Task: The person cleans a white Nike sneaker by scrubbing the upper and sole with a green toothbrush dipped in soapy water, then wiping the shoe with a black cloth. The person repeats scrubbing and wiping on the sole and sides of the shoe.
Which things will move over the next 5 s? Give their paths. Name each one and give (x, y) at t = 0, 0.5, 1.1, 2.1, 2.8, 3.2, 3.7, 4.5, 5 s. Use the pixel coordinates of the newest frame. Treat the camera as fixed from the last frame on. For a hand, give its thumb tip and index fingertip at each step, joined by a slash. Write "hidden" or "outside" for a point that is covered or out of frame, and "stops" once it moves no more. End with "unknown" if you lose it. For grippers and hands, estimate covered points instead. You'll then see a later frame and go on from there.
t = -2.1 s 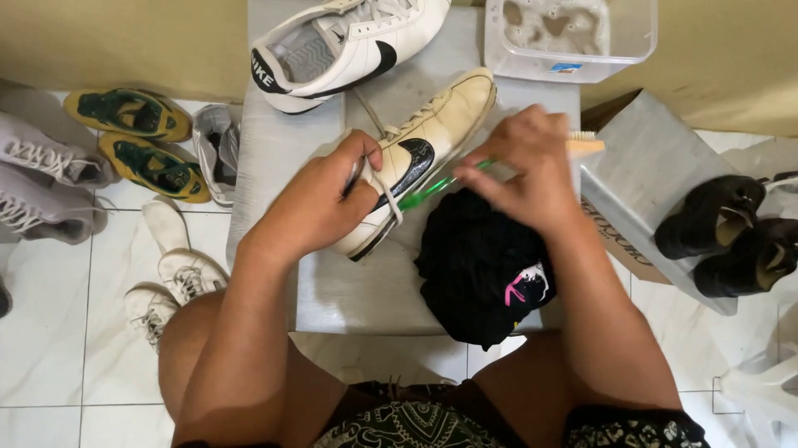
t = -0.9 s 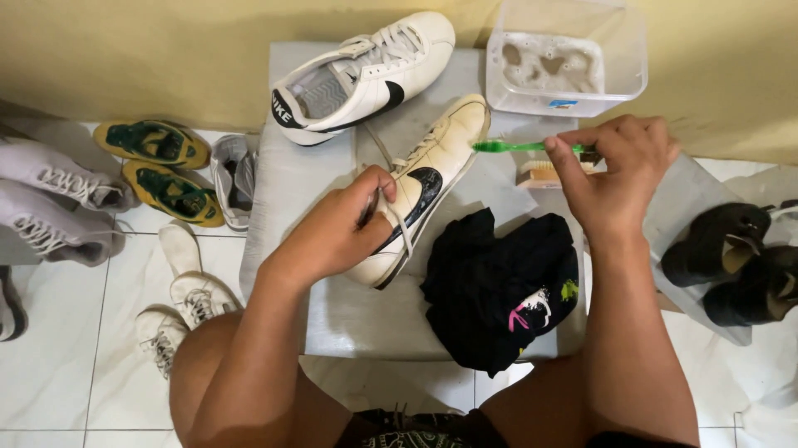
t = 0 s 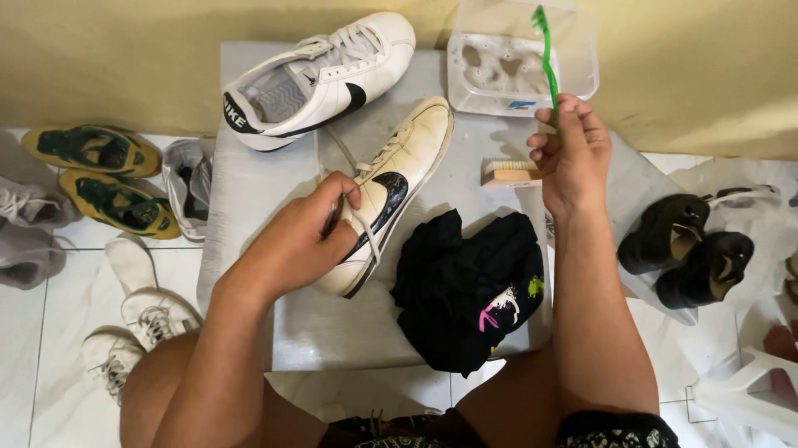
white Nike sneaker with black swoosh: (390, 189) (393, 189) (387, 184) (376, 182) stops
green toothbrush: (550, 68) (551, 93) (534, 73) (474, 140) (467, 141) (462, 160) (503, 125) (474, 138) (494, 119)
left hand: (344, 230)/(354, 208) (344, 230)/(354, 208) (352, 227)/(347, 196) (348, 218)/(331, 187) (350, 218)/(333, 187) stops
right hand: (569, 104)/(562, 101) (598, 97)/(563, 94) (529, 141)/(541, 107) (490, 146)/(505, 141) (481, 147)/(496, 141) (477, 157)/(492, 150) (519, 131)/(533, 129) (496, 133)/(503, 136) (510, 123)/(519, 125)

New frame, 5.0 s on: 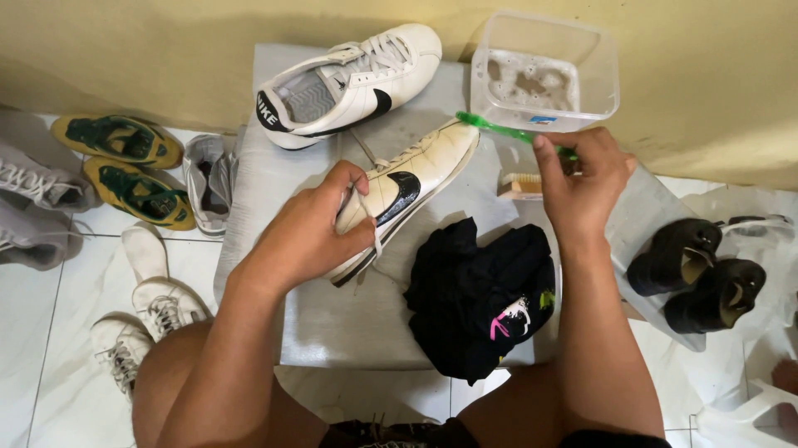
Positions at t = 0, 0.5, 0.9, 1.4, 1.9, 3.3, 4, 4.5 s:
white Nike sneaker with black swoosh: (403, 189) (403, 189) (403, 190) (403, 190) (402, 194) (404, 191) (408, 196) (383, 212)
green toothbrush: (517, 133) (474, 166) (535, 114) (567, 87) (574, 104) (584, 100) stops
black cloth with colorful print: (480, 296) (480, 296) (480, 296) (480, 296) (480, 296) (480, 296) (465, 252) (465, 256)
left hand: (374, 226)/(362, 193) (376, 227)/(364, 194) (376, 226)/(363, 193) (377, 227)/(361, 193) (376, 228)/(359, 198) (369, 227)/(361, 197) (379, 232)/(369, 199) (355, 193)/(365, 197)
right hand: (533, 138)/(542, 140) (492, 163)/(502, 163) (570, 132)/(564, 123) (617, 125)/(613, 119) (617, 123)/(614, 111) (449, 256)/(450, 221) (514, 151)/(516, 135) (404, 219)/(402, 218)

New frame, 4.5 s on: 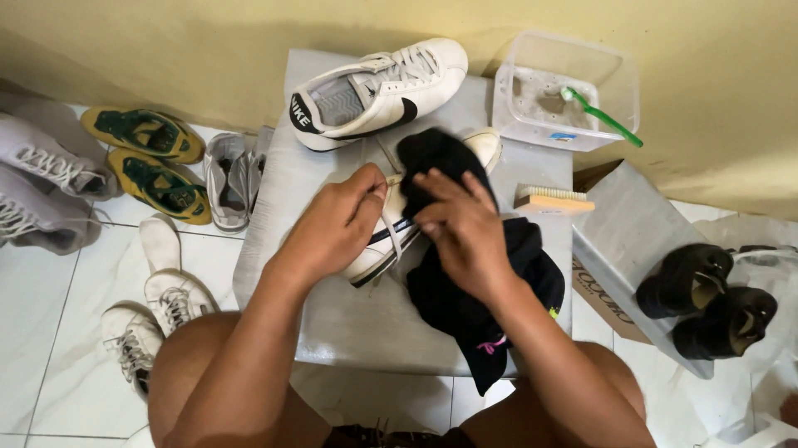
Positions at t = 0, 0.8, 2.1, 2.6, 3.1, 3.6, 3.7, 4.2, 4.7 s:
white Nike sneaker with black swoosh: (401, 214) (403, 222) (430, 184) (423, 200) (407, 209) (429, 191) (431, 189) (429, 184) (427, 200)
black cloth with colorful print: (480, 261) (475, 264) (479, 281) (477, 268) (478, 266) (474, 289) (474, 288) (477, 290) (468, 272)
left hand: (376, 194)/(384, 199) (397, 197)/(392, 193) (373, 198)/(385, 194) (384, 209)/(392, 206) (381, 206)/(388, 201) (375, 200)/(387, 198) (377, 199)/(388, 199) (401, 212)/(388, 202) (401, 218)/(386, 206)
right hand: (421, 222)/(419, 221) (417, 224)/(414, 188) (391, 283)/(386, 267) (466, 206)/(465, 171) (435, 229)/(422, 191) (413, 296)/(392, 288) (410, 289)/(398, 285) (429, 238)/(439, 241) (500, 179)/(493, 164)

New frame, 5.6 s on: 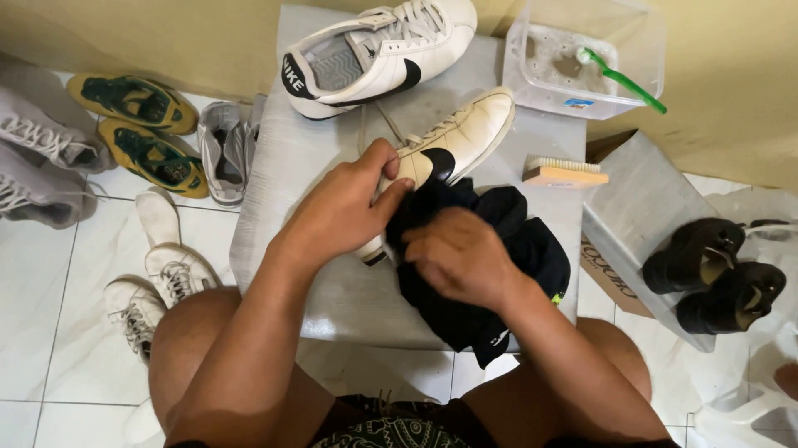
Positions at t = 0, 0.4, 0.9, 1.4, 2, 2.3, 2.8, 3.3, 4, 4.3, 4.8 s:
white Nike sneaker with black swoosh: (434, 164) (437, 167) (434, 169) (423, 162) (407, 148) (408, 147) (405, 137) (408, 136) (400, 154) stops
green toothbrush: (623, 80) (623, 80) (623, 80) (623, 80) (623, 80) (622, 85) (636, 85) (609, 91) (493, 117) (467, 136) (463, 138)
left hand: (404, 185)/(389, 176) (409, 191)/(393, 180) (404, 189)/(391, 178) (386, 176)/(374, 172) (364, 149)/(373, 136) (359, 151)/(389, 147) (390, 173)/(375, 127) (392, 175)/(375, 124) (369, 172)/(365, 130) stops
right hand: (414, 254)/(404, 256) (411, 261)/(416, 263) (579, 182)/(591, 173) (521, 227)/(520, 229) (660, 119)/(681, 92) (654, 116)/(649, 99) (663, 120)/(650, 127) (600, 135)/(618, 128) (518, 164)/(515, 158) (504, 158)/(502, 165) (501, 157)/(494, 170)

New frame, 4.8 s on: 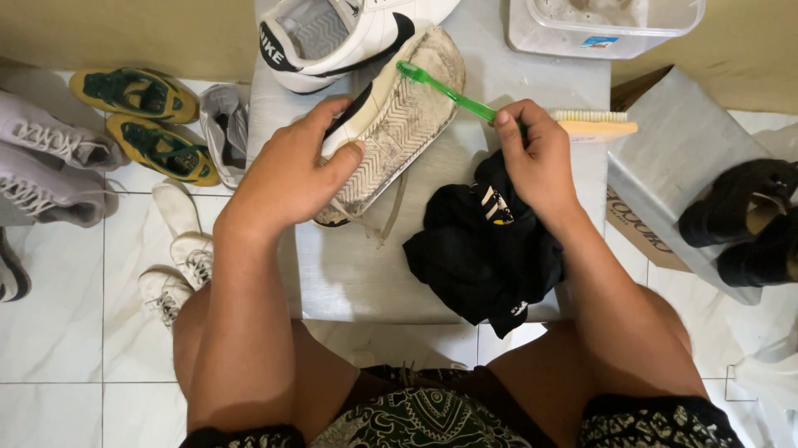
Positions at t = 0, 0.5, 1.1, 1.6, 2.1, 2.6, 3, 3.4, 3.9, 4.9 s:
green toothbrush: (455, 96) (453, 95) (464, 84) (453, 95) (449, 103) (455, 83) (462, 88) (441, 97) (464, 79) (482, 81)
right hand: (503, 113)/(496, 128) (499, 114)/(492, 132) (506, 110)/(499, 128) (498, 116)/(494, 135) (496, 119)/(495, 137) (494, 123)/(488, 131) (491, 130)/(483, 90) (477, 151)/(455, 111) (487, 135)/(475, 90) (496, 124)/(488, 90)

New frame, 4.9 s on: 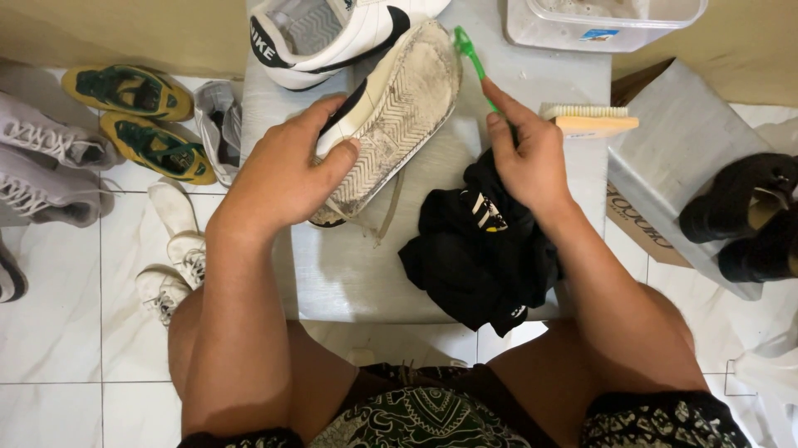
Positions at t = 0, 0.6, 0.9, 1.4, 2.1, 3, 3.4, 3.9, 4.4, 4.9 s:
green toothbrush: (481, 75) (477, 74) (477, 74) (475, 81) (477, 80) (450, 95) (445, 97) (439, 104) (463, 76) (437, 103)
right hand: (496, 118)/(487, 84) (491, 118)/(482, 83) (494, 117)/(486, 84) (491, 124)/(480, 90) (493, 122)/(485, 90) (475, 133)/(461, 106) (472, 134)/(457, 109) (466, 142)/(451, 116) (483, 118)/(471, 86) (463, 142)/(449, 112)

